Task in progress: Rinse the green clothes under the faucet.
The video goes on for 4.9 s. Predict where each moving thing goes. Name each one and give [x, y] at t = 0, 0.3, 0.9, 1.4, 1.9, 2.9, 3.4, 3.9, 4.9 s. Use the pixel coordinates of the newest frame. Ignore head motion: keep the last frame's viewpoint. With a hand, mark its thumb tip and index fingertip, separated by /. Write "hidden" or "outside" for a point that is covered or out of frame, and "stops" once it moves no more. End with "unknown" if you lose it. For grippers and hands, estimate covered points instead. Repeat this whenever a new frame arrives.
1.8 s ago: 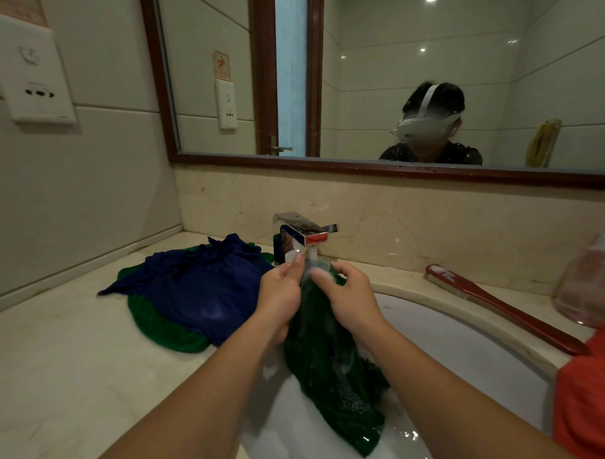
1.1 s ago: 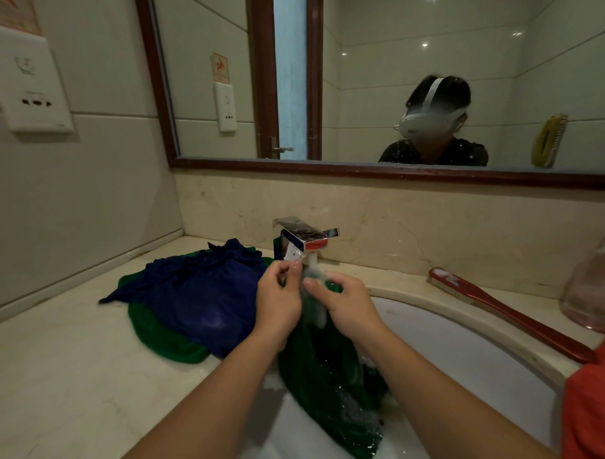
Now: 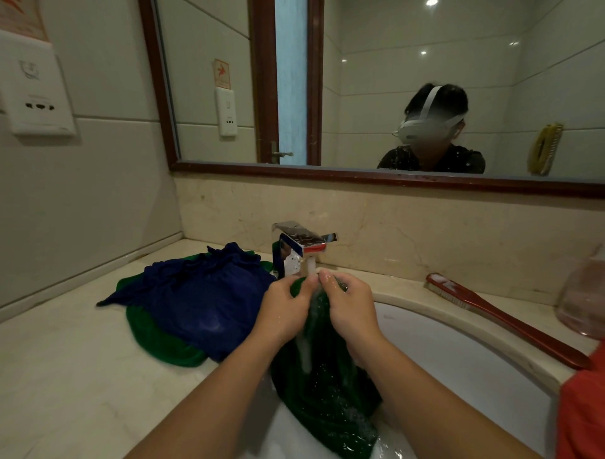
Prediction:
dark green garment: [323, 371] [321, 370] [323, 368] [322, 369] [318, 370] [322, 368] [314, 366] [322, 372] [339, 377]
left hand: [313, 272]/[317, 285] [286, 260]/[296, 274] [310, 269]/[317, 277] [297, 263]/[302, 267] [284, 257]/[289, 263] [310, 269]/[312, 274] [283, 258]/[287, 264] [298, 267]/[301, 271] [313, 272]/[310, 285]
right hand: [323, 269]/[313, 274] [309, 277]/[305, 297] [329, 268]/[321, 278] [324, 273]/[320, 291] [305, 278]/[303, 292] [320, 269]/[310, 279] [319, 270]/[313, 286] [319, 277]/[317, 282] [326, 269]/[315, 271]

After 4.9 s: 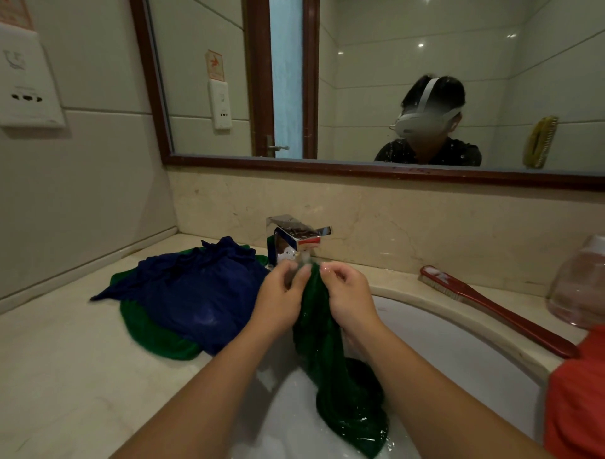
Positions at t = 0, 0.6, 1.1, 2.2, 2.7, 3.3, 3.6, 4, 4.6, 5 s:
dark green garment: [334, 369] [329, 354] [323, 367] [313, 356] [321, 348] [323, 356] [329, 350] [327, 342] [332, 345] [321, 343]
left hand: [308, 265]/[305, 279] [308, 266]/[322, 290] [295, 259]/[301, 283] [287, 253]/[287, 276] [302, 258]/[302, 275] [287, 255]/[291, 277] [310, 265]/[309, 276] [299, 261]/[304, 274] [325, 278]/[322, 278] [297, 258]/[299, 271]
right hand: [321, 263]/[310, 265] [325, 251]/[310, 263] [311, 266]/[307, 275] [321, 259]/[313, 267] [340, 251]/[328, 256] [302, 268]/[300, 278] [325, 261]/[320, 261] [320, 254]/[320, 255] [320, 264]/[319, 259] [309, 262]/[312, 260]

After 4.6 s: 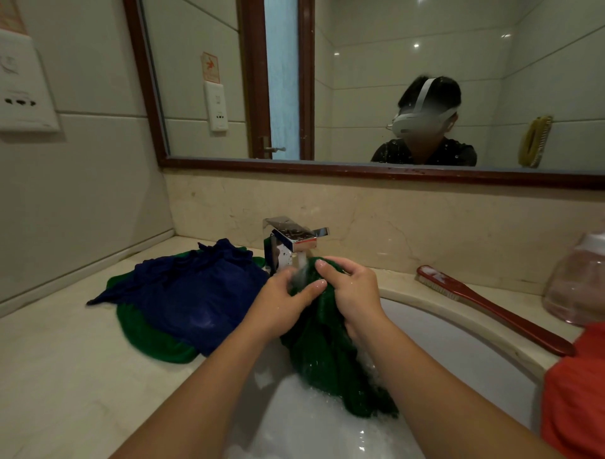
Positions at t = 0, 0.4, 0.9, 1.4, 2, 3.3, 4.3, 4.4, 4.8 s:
dark green garment: [328, 345] [317, 344] [307, 342] [297, 335] [321, 329] [312, 333] stops
left hand: [321, 278]/[318, 279] [292, 259]/[295, 272] [281, 256]/[289, 279] [257, 246]/[270, 268] [287, 256]/[281, 275] [273, 247]/[280, 266] [286, 253]/[295, 268] stops
right hand: [315, 265]/[314, 260] [305, 262]/[307, 261] [324, 256]/[316, 266] [300, 270]/[296, 272] [343, 248]/[340, 250] [316, 263]/[312, 265] [314, 264]/[316, 254] [306, 267]/[313, 254] [317, 264]/[313, 261]

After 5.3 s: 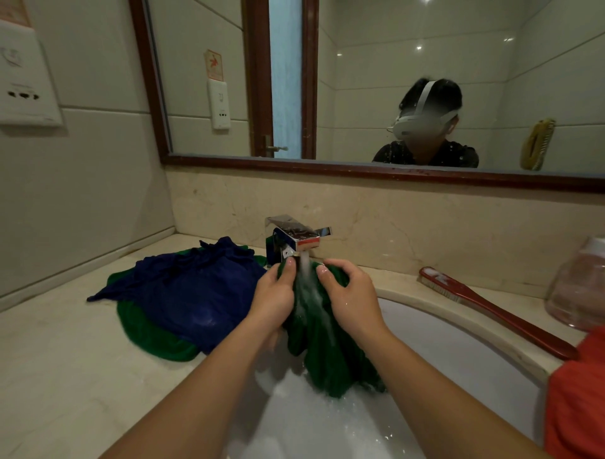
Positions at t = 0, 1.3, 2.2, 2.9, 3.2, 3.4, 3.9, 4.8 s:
dark green garment: [324, 336] [314, 337] [312, 338] [312, 336] [315, 342] [313, 345] [313, 340] [303, 337]
left hand: [291, 255]/[305, 262] [293, 261]/[293, 248] [286, 254]/[288, 247] [295, 253]/[292, 250] [305, 259]/[290, 260] [291, 254]/[277, 261] [293, 254]/[283, 259] [272, 246]/[266, 252]
right hand: [319, 263]/[320, 259] [322, 263]/[313, 270] [309, 269]/[304, 263] [322, 259]/[311, 266] [312, 261]/[309, 263] [292, 283]/[300, 264] [331, 258]/[321, 260] [309, 267]/[300, 279]

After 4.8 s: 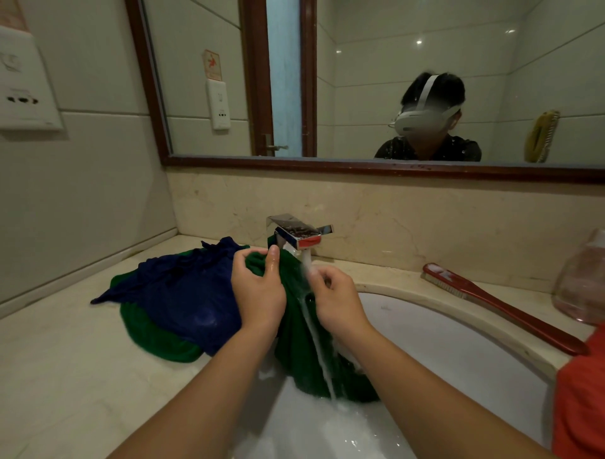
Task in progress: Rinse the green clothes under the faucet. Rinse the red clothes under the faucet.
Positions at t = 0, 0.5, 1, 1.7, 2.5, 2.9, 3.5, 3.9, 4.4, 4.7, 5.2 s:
dark green garment: [306, 336] [306, 337] [309, 338] [310, 340] [317, 341] [318, 341] [317, 343] [322, 346] [313, 288] [238, 215] [195, 307]
left hand: [273, 246]/[267, 252] [273, 246]/[269, 251] [276, 246]/[273, 252] [289, 251]/[281, 254] [294, 253]/[305, 257] [298, 258]/[310, 265] [296, 253]/[304, 263] [304, 272]/[307, 277] [279, 185]/[268, 221] [189, 66]/[176, 122] [200, 215]/[197, 221]
right hand: [311, 266]/[302, 278] [315, 264]/[302, 270] [317, 263]/[304, 269] [303, 267]/[301, 271] [303, 266]/[310, 263] [320, 259]/[315, 261] [317, 269]/[310, 270] [314, 282]/[312, 280] [326, 206]/[319, 198] [242, 90]/[239, 87] [215, 197]/[222, 198]

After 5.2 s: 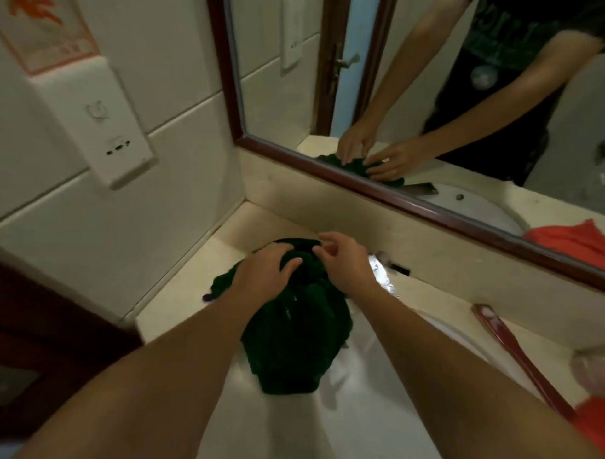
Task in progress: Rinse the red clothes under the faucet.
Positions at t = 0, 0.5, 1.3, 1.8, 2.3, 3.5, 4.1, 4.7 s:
dark green garment: [295, 322] [283, 305] stops
red garment: [591, 421] [591, 421] outside outside outside [367, 383] [371, 364] [368, 365]
left hand: [303, 255]/[294, 245] [525, 337]/[514, 319] outside outside outside/[599, 439] [380, 320]/[382, 323] [387, 326]/[386, 330] [382, 314]/[385, 320]
right hand: [320, 247]/[322, 237] [548, 357]/[542, 343] outside outside outside [394, 329]/[389, 332] [399, 334]/[392, 334] [396, 325]/[390, 326]

